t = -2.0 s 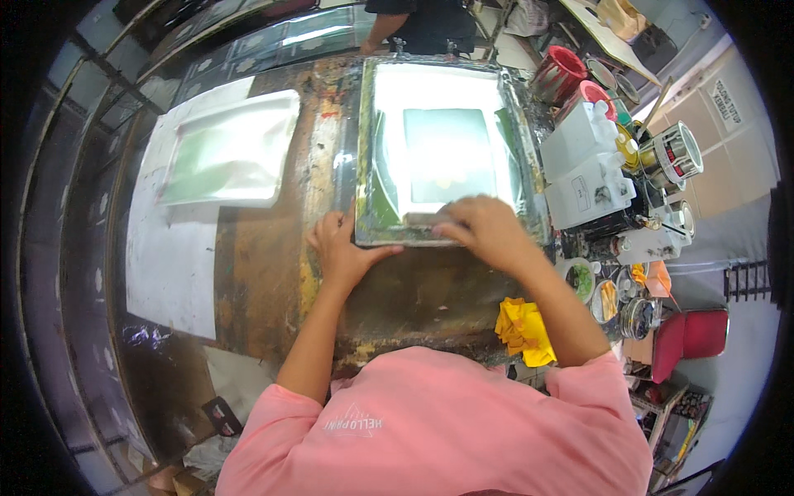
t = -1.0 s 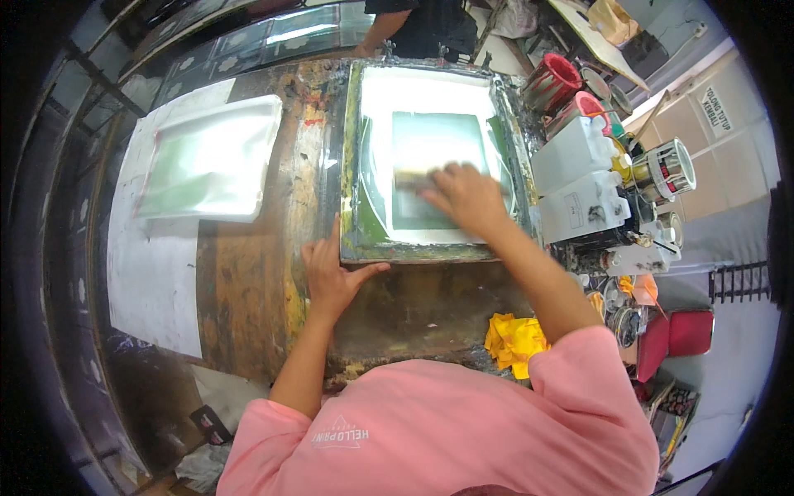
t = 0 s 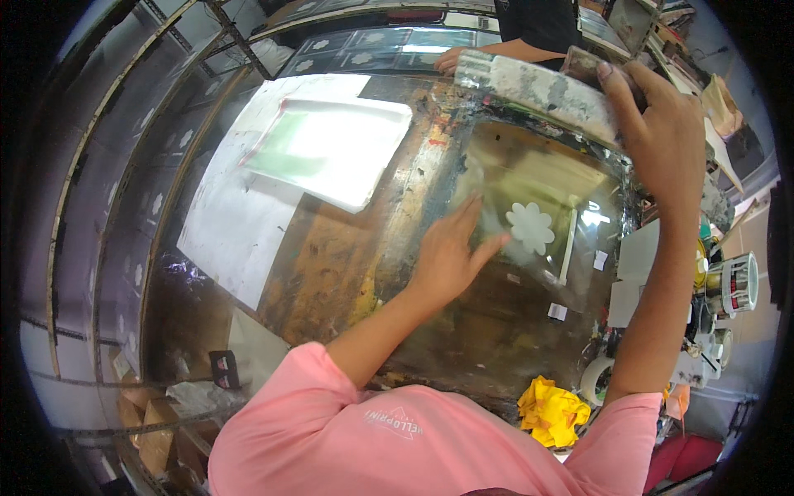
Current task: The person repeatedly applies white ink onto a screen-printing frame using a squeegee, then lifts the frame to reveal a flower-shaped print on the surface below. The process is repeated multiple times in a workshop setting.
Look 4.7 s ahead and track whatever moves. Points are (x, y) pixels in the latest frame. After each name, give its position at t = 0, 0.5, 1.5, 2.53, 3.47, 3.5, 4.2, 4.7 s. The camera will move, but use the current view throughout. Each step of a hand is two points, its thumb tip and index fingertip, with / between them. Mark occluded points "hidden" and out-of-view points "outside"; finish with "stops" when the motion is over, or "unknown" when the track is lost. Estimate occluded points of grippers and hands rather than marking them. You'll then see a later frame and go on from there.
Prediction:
wooden squeegee: (604, 74) (624, 92) (594, 95) hidden (509, 285) (512, 276) (527, 210) (549, 231)
screen-printing frame: (558, 99) (573, 129) (580, 128) (590, 141) (533, 222) (533, 221) (535, 215) (557, 219)
clear plastic sheet: (526, 226) (397, 152) hidden hidden hidden hidden hidden hidden
clear plastic sheet: hidden hidden (412, 157) (525, 234) hidden hidden hidden (518, 288)
left hand: (500, 242)/(472, 194) (336, 154)/(325, 127) (412, 192)/(402, 187) (550, 342)/(559, 274) (459, 307)/(436, 246) (459, 308)/(436, 246) (463, 299)/(433, 238) (473, 251)/(434, 191)
right hand: (604, 71)/(626, 97) (604, 95)/(634, 120) (596, 97)/(625, 111) (591, 63)/(625, 111) (502, 295)/(516, 276) (503, 290)/(517, 270) (522, 220)/(535, 211) (545, 238)/(569, 230)

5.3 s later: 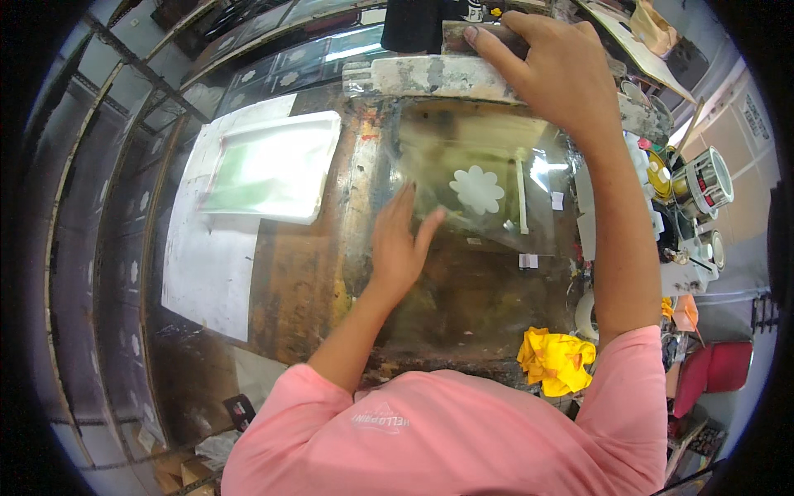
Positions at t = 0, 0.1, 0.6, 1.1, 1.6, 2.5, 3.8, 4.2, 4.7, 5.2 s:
wooden squeegee: (484, 37) (483, 31) (493, 57) (501, 54) (484, 45) hidden (486, 144) (479, 241) (468, 159) (471, 157)
screen-printing frame: (478, 77) (478, 70) (475, 95) (477, 89) (473, 90) (477, 96) (482, 160) (478, 179) stops
clear plastic sheet: (474, 190) (476, 179) (322, 139) (306, 151) (306, 151) hidden hidden hidden hidden hidden
clear plastic sheet: hidden hidden hidden hidden (270, 172) (472, 203) (463, 231) hidden hidden hidden
left hand: (444, 217)/(406, 182) (422, 182)/(395, 157) (259, 157)/(242, 142) (305, 204)/(287, 185) (312, 193)/(309, 175) (522, 274)/(499, 214) (419, 199)/(363, 150) (433, 276)/(391, 232) (432, 283)/(393, 225) (431, 278)/(390, 225)
right hand: (473, 37)/(514, 41) (469, 30)/(510, 33) (484, 54)/(527, 60) (487, 54)/(528, 61) (480, 53)/(516, 41) (472, 26)/(515, 36) (473, 145)/(511, 88) (477, 253)/(490, 242) (467, 171)/(476, 158) (469, 169)/(481, 158)

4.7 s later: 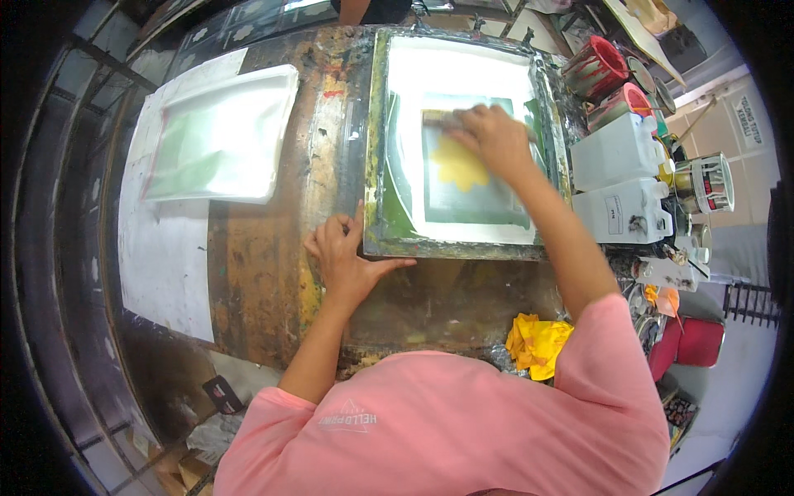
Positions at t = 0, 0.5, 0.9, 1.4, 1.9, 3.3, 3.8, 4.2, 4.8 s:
wooden squeegee: (452, 120) (455, 118) (465, 214) (507, 7) outside outside hidden hidden hidden
screen-printing frame: (462, 146) (464, 144) (476, 153) (530, 66) (501, 42) (497, 33) (505, 43) (497, 40) (488, 55)
clear plastic sheet: hidden hidden hidden (484, 175) (456, 154) (169, 41) hidden hidden hidden
clear plastic sheet: hidden hidden hidden hidden hidden (355, 126) (449, 158) (448, 165) (450, 169)
left hand: (410, 265)/(364, 200) (409, 260)/(361, 200) (408, 234)/(358, 184) (407, 245)/(351, 192) (338, 149)/(318, 124) (406, 188)/(383, 157) (513, 258)/(504, 186) (522, 263)/(509, 193) (525, 272)/(511, 202)
right hand: (451, 135)/(460, 120) (453, 133)/(468, 120) (464, 220)/(486, 203) (516, 11)/(551, 21) outside (509, 2)/(554, 12) outside/(558, 19) outside outside/(552, 0)

